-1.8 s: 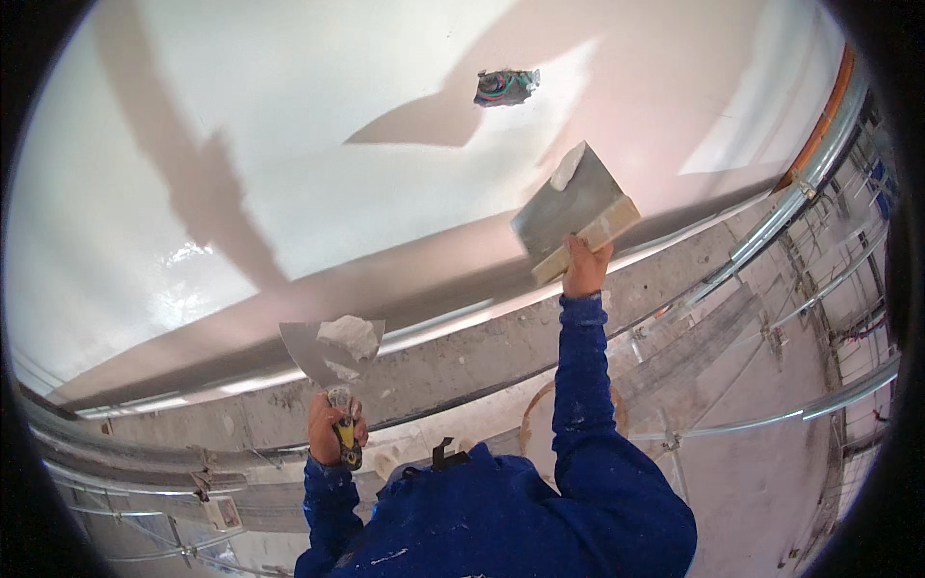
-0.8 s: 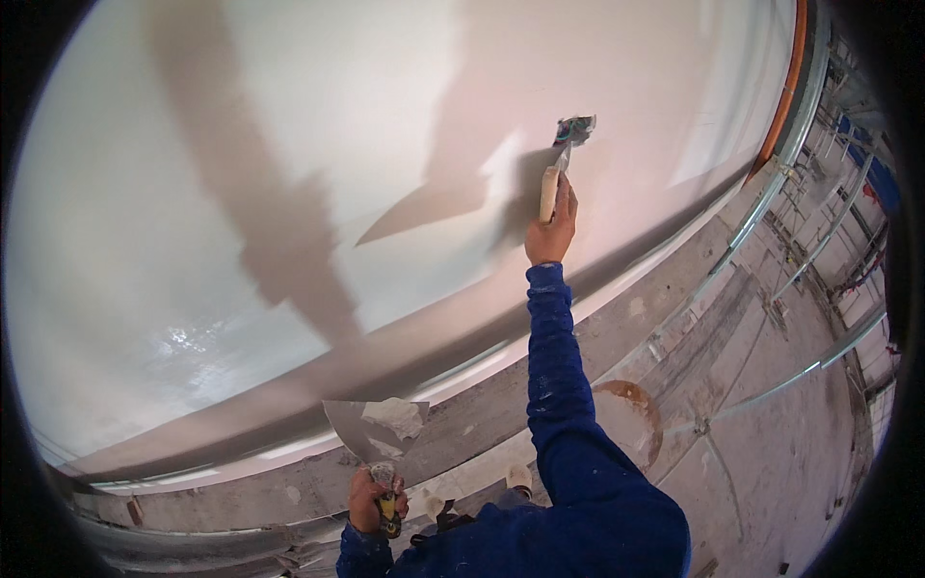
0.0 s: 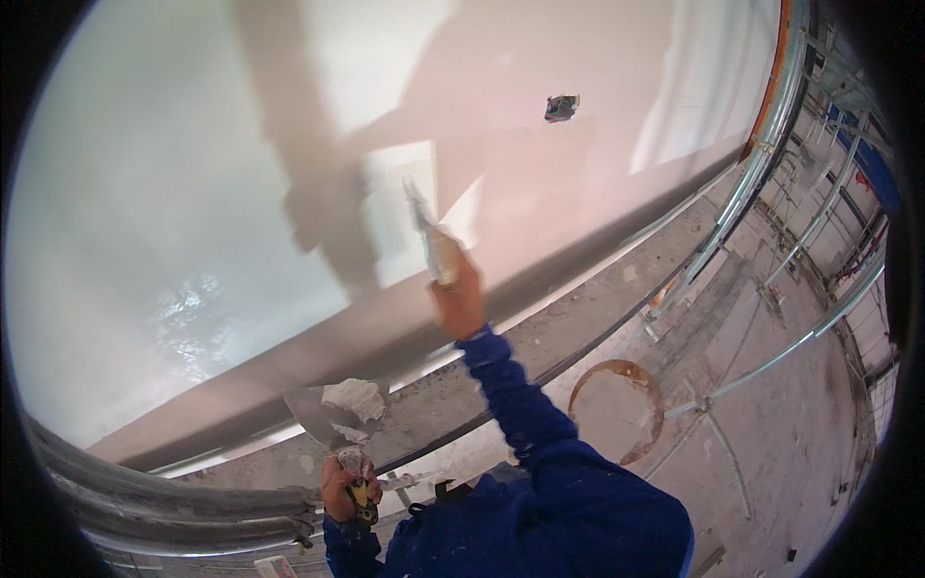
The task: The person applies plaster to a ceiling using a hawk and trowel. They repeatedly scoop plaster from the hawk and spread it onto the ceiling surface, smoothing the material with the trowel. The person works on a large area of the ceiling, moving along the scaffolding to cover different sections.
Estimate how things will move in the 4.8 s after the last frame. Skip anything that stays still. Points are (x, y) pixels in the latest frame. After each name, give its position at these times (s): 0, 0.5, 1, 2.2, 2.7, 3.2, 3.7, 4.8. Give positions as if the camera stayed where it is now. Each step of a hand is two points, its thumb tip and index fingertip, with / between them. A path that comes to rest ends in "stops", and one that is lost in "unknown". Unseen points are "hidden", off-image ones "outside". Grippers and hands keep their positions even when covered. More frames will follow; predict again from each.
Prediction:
rectangular steel trowel with wooden grip: (429, 231) (610, 152) (595, 139) (377, 305) (448, 380) (497, 361) (492, 383) (513, 105)
putty knife with yellow-black handle: (344, 433) (408, 400) (398, 407) (333, 446) (381, 441) (387, 374) (429, 357) (363, 422)
left hand: (349, 473)/(355, 461) (415, 441)/(418, 422) (404, 445)/(407, 429) (339, 493)/(350, 475) (383, 489)/(398, 468) (408, 426)/(413, 413) (428, 385)/(422, 346) (371, 449)/(361, 424)
right hand: (435, 275)/(434, 233) (608, 178)/(617, 153) (584, 166)/(599, 137) (397, 337)/(392, 313) (456, 407)/(430, 378) (521, 341)/(504, 338) (523, 358)/(498, 353) (502, 137)/(525, 102)

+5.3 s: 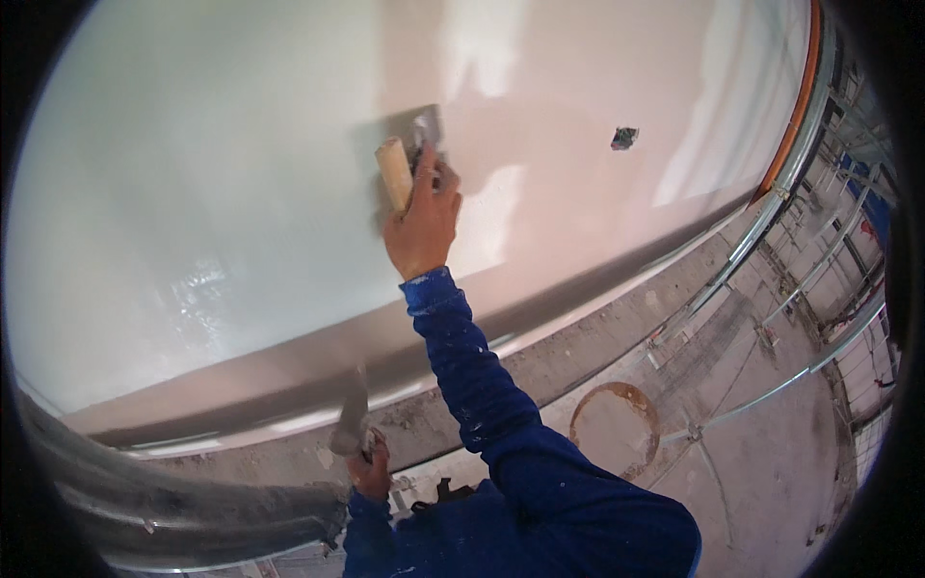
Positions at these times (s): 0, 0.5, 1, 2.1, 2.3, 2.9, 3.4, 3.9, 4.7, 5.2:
rectangular steel trowel with wooden grip: (410, 159) (531, 286) (543, 315) (619, 267) (643, 292) (587, 296) (607, 142) (438, 161) (611, 160) (531, 174)
putty knife with yellow-black handle: (356, 426) (412, 396) (449, 370) (521, 381) (520, 366) (460, 379) (411, 412) (371, 436) (396, 426) (381, 421)
left hand: (378, 442)/(379, 437) (403, 431)/(422, 421) (438, 409)/(461, 405) (514, 417)/(529, 407) (519, 406)/(526, 392) (455, 412)/(461, 389) (404, 435)/(418, 420) (366, 462)/(384, 451) (394, 456)/(398, 430) (378, 451)/(393, 446)
right hand: (404, 212)/(435, 152) (555, 322)/(544, 284) (567, 341)/(564, 318) (641, 297)/(624, 275) (661, 327)/(654, 295) (598, 316)/(597, 301) (597, 175)/(616, 143) (435, 210)/(464, 155) (599, 196)/(617, 164) (537, 219)/(550, 175)

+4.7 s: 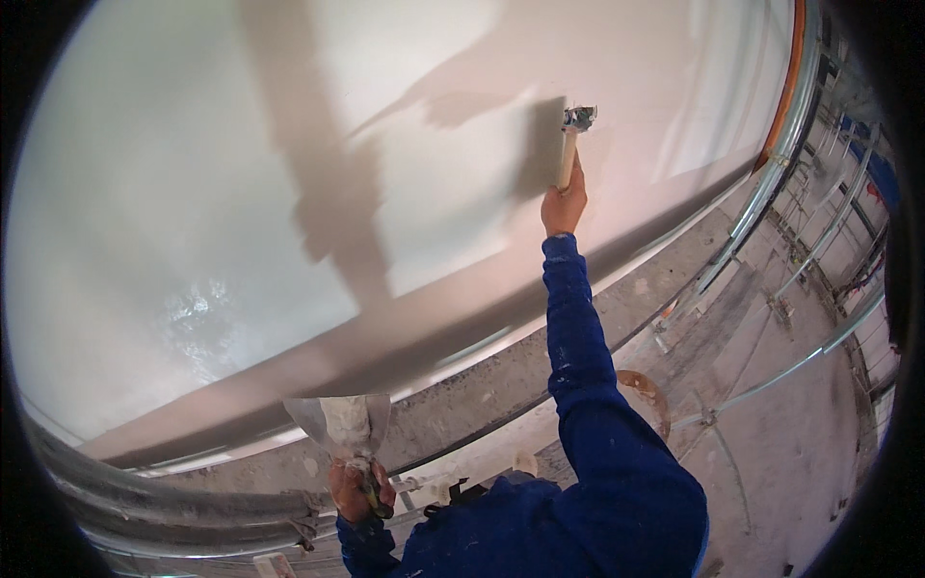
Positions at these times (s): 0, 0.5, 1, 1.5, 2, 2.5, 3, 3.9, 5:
rectangular steel trowel with wooden grip: (567, 146) (465, 177) (601, 183) (530, 152) (313, 264) (441, 324) (516, 300) (454, 213) (464, 342)
putty knife with yellow-black handle: (348, 441) (334, 436) (348, 425) (341, 438) (313, 454) (347, 426) (361, 405) (331, 438) (353, 408)
left hand: (343, 469)/(354, 443) (330, 463)/(349, 458) (341, 455)/(357, 436) (333, 464)/(356, 460) (307, 481)/(326, 465) (335, 461)/(358, 437) (360, 435)/(371, 409) (325, 461)/(335, 441) (353, 441)/(366, 413)
right hand: (557, 187)/(573, 150) (479, 223)/(483, 176) (588, 217)/(599, 189) (517, 195)/(537, 154) (331, 308)/(327, 260) (449, 384)/(445, 329) (531, 333)/(528, 313) (441, 256)/(462, 214) (493, 361)/(487, 343)

